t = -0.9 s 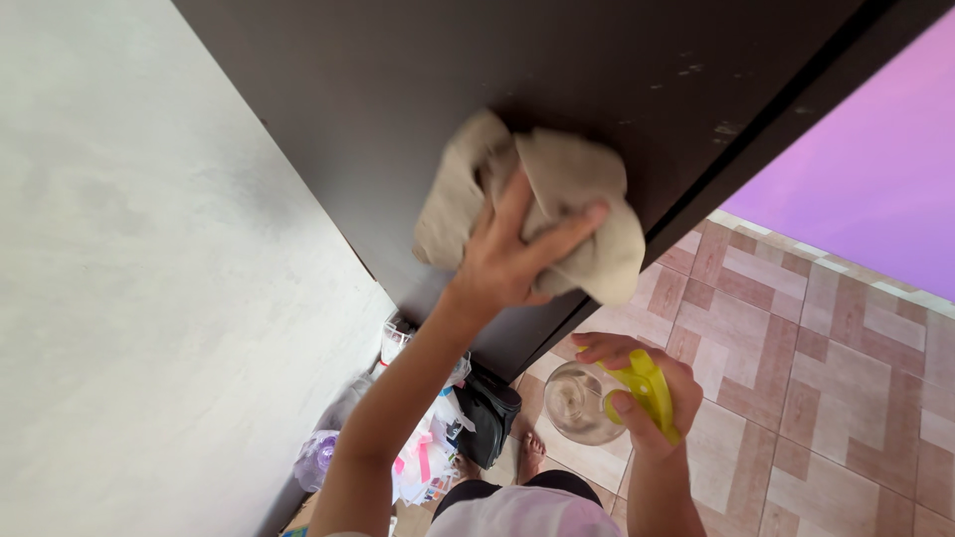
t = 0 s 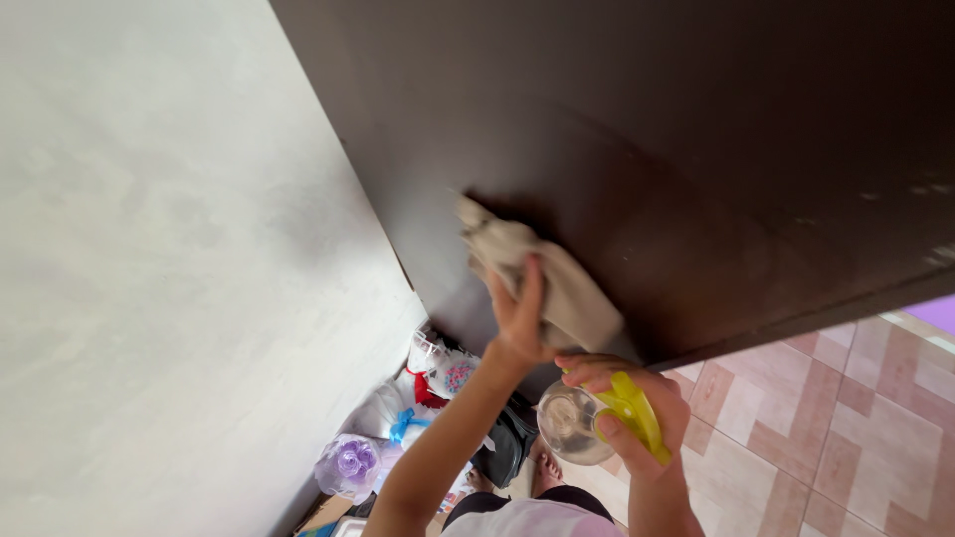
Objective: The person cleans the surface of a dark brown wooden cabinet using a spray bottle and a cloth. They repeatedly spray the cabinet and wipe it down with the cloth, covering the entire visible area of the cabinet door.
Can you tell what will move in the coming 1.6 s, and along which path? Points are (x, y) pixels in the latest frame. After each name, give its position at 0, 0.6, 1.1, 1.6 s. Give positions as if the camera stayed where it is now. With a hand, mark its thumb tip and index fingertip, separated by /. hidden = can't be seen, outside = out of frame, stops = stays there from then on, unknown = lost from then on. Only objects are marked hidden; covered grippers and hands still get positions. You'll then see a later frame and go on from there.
beige cleaning cloth: (543, 279) (413, 142) (353, 153) (303, 118)
clear spray bottle with yellow trigger: (597, 419) (560, 401) (535, 384) (529, 382)
left hand: (574, 310)/(531, 253) (446, 177)/(420, 111) (361, 172)/(325, 112) (342, 179)/(304, 92)
right hand: (602, 416)/(594, 383) (560, 401)/(553, 375) (530, 383)/(527, 354) (530, 372)/(526, 347)

